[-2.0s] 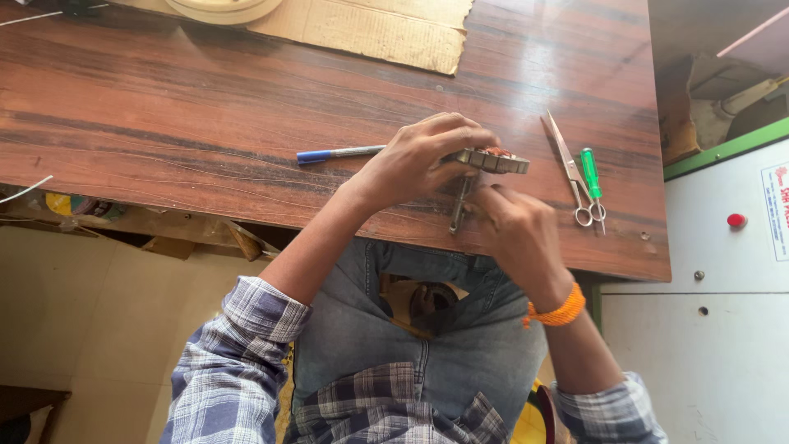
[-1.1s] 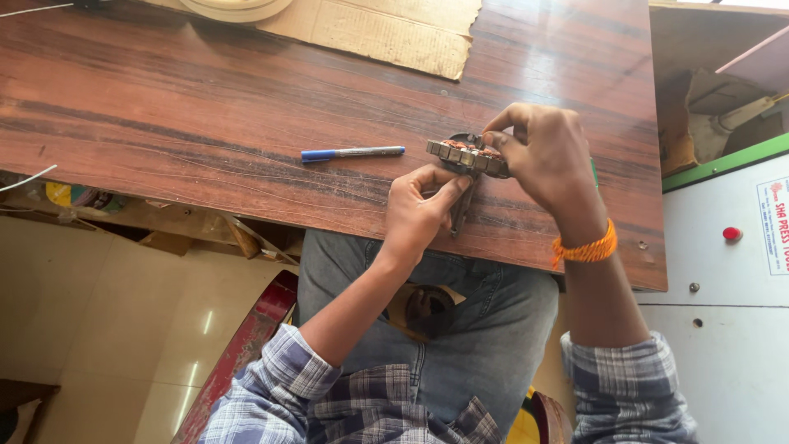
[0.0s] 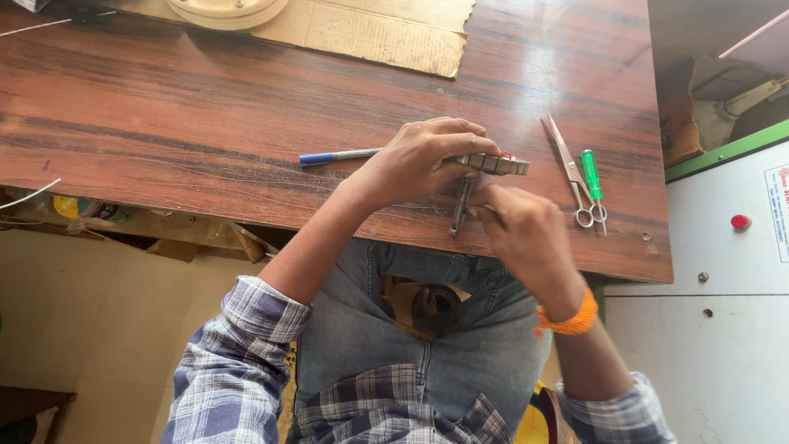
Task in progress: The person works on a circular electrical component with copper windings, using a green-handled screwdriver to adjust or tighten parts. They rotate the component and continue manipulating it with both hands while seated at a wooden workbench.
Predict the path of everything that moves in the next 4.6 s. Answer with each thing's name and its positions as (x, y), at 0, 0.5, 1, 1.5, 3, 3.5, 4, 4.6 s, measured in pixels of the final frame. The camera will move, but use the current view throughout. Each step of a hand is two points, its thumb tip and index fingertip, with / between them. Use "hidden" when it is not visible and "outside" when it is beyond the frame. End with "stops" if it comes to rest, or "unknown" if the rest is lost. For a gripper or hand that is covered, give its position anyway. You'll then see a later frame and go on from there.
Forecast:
thin copper wire: (515, 177) (495, 209) (486, 134) hidden (484, 137) hidden hidden hidden
left hand: (471, 171)/(499, 143) (478, 213)/(469, 205) (466, 174)/(462, 183) (484, 178)/(519, 118) (470, 172)/(469, 182) (486, 178)/(524, 115) (467, 172)/(508, 146) (473, 191)/(468, 190)
right hand: (477, 204)/(476, 198) (512, 210)/(521, 207) (495, 128)/(497, 128) (559, 135)/(558, 133) (494, 132)/(495, 130) (563, 134)/(562, 129) (478, 216)/(480, 209) (504, 164)/(512, 162)

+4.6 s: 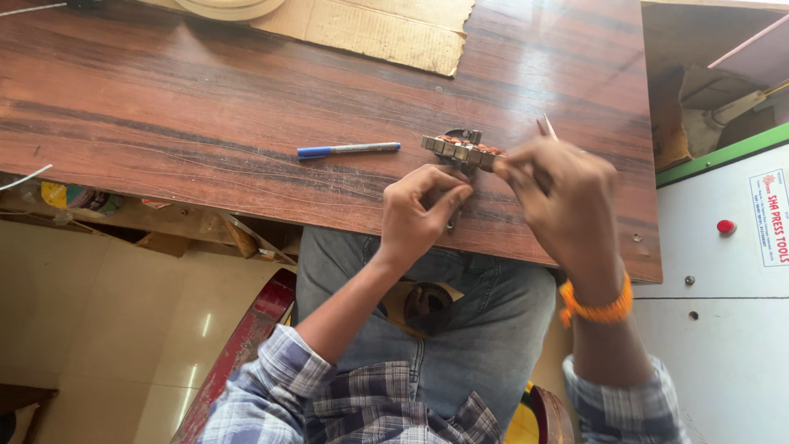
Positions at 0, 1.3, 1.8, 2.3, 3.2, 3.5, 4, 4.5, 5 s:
thin copper wire: hidden hidden (497, 201) (482, 131) hidden hidden hidden (505, 138) hidden
left hand: (468, 189)/(463, 188) (468, 171)/(498, 128) (475, 203)/(464, 197) (466, 172)/(461, 181) (465, 175)/(501, 120) (462, 195)/(488, 180) (463, 183)/(458, 185) (466, 168)/(455, 161) (467, 178)/(494, 118)
right hand: (500, 163)/(507, 161) (478, 212)/(479, 205) (514, 199)/(523, 196) (490, 124)/(494, 121) (505, 197)/(499, 192) (472, 222)/(469, 220) (491, 155)/(499, 153) (517, 131)/(521, 127) (529, 177)/(528, 171)

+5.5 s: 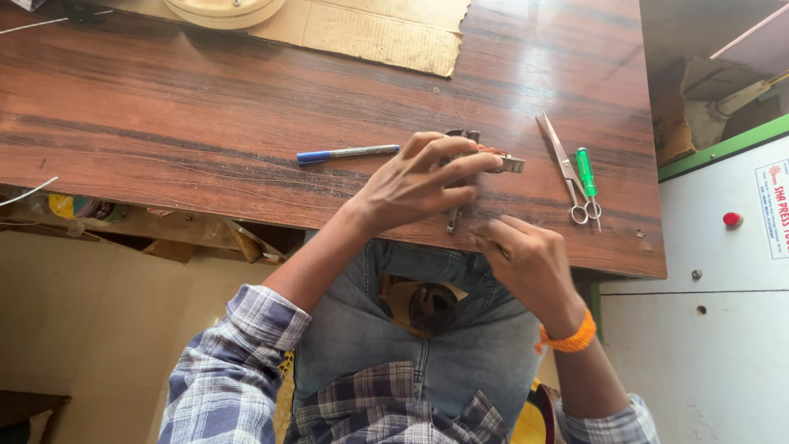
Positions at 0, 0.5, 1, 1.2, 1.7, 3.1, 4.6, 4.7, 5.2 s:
round metal stator with copper windings: (483, 157) (466, 153) (485, 160) (479, 158) (479, 159) (481, 160) (474, 153) (477, 152) (481, 158)
thin copper wire: hidden hidden hidden (537, 152) hidden hidden (482, 134) (482, 137) (484, 157)
left hand: (468, 201)/(475, 191) (458, 175)/(454, 181) (484, 190)/(504, 136) (478, 179)/(504, 102) (468, 174)/(492, 123) (477, 176)/(513, 111) (465, 167)/(467, 174) (473, 167)/(472, 173) (478, 177)/(509, 107)
right hand: (475, 235)/(476, 229) (477, 126)/(485, 123) (543, 139)/(546, 135) (554, 149)/(553, 148) (478, 214)/(479, 210) (551, 128)/(551, 122) (491, 126)/(495, 122) (503, 124)/(509, 119) (564, 137)/(563, 132)

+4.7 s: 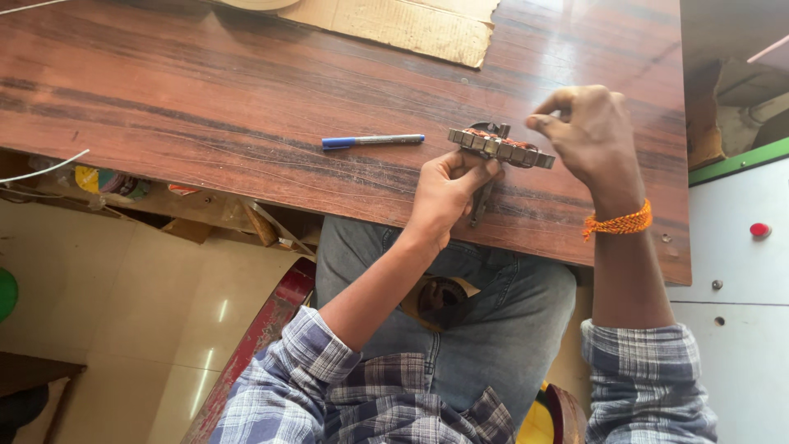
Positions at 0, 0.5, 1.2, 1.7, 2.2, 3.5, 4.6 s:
thin copper wire: (506, 132) (508, 153) (509, 185) hidden hidden (544, 158) hidden
left hand: (495, 162)/(494, 169) (500, 172)/(539, 102) (499, 168)/(538, 92) (476, 187)/(495, 182) (482, 175)/(481, 173) (499, 168)/(517, 117) (494, 175)/(508, 138)
right hand: (529, 119)/(535, 115) (594, 135)/(592, 130) (517, 195)/(517, 188) (498, 223)/(500, 218) (511, 130)/(517, 126) (556, 156)/(561, 159) (511, 197)/(510, 193)

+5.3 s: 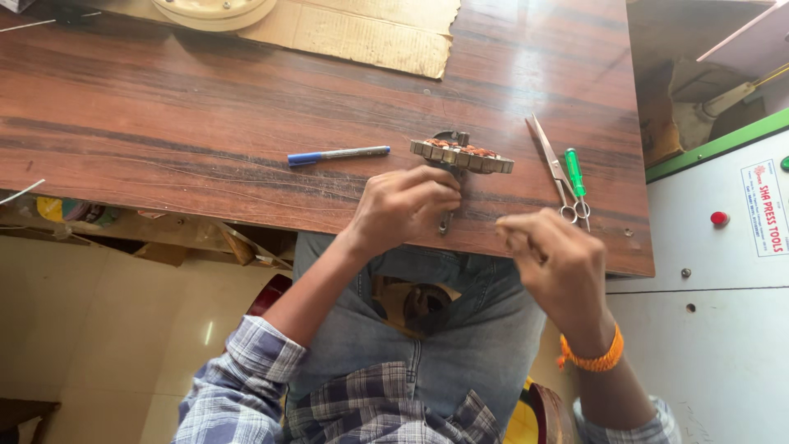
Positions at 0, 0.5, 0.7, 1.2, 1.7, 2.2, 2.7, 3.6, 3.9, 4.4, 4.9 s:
round metal stator with copper windings: (462, 155) (458, 153) (462, 156) (477, 161) (472, 162) (469, 159) (474, 161) (465, 155) (467, 155) (470, 162) (470, 163)
thin copper wire: hidden hidden (466, 134) (482, 151) (500, 172) (486, 174) (482, 158) (476, 134) (483, 148) (498, 177) hidden
left hand: (453, 204)/(457, 197) (453, 180)/(451, 186) (451, 176)/(453, 182) (475, 183)/(491, 136) (465, 172)/(483, 142) (464, 171)/(480, 144) (459, 174)/(492, 154) (457, 176)/(455, 180) (464, 173)/(454, 161) (458, 177)/(492, 109) (461, 194)/(484, 184)
right hand: (501, 227)/(501, 220) (467, 131)/(470, 128) (476, 125)/(477, 120) (549, 122)/(556, 120) (514, 184)/(516, 179) (501, 191)/(496, 182) (473, 231)/(467, 221) (484, 126)/(488, 121) (524, 132)/(529, 127) (514, 182)/(515, 178) (467, 232)/(466, 227)

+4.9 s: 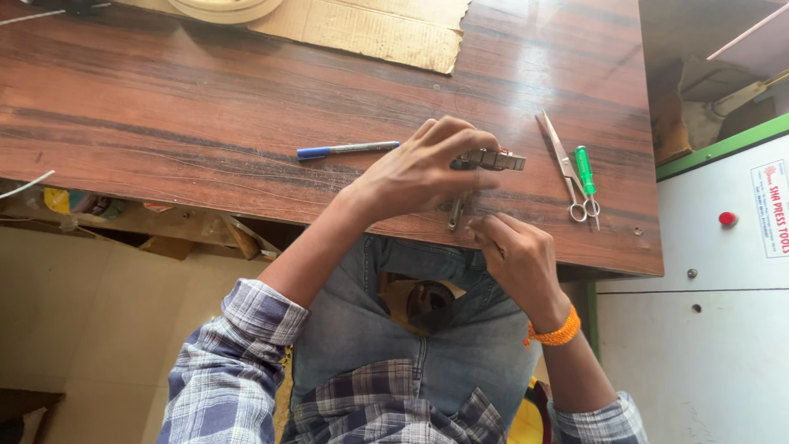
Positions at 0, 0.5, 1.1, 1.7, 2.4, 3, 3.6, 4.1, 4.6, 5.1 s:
thin copper wire: hidden hidden hidden (494, 193) (490, 159) (486, 130) (496, 152) (505, 173) hidden hidden
left hand: (468, 191)/(492, 181) (468, 189)/(466, 190) (479, 172)/(470, 168) (474, 175)/(504, 96) (477, 201)/(465, 199) (475, 183)/(474, 181) (493, 182)/(495, 148) (471, 176)/(499, 109) (458, 171)/(510, 156) (461, 202)/(456, 195)
right hand: (474, 230)/(473, 224) (495, 147)/(507, 147) (528, 122)/(530, 118) (508, 202)/(507, 196) (518, 195)/(527, 192) (495, 121)/(499, 119) (534, 125)/(538, 124) (519, 179)/(518, 170) (475, 225)/(476, 222) (500, 212)/(499, 203)

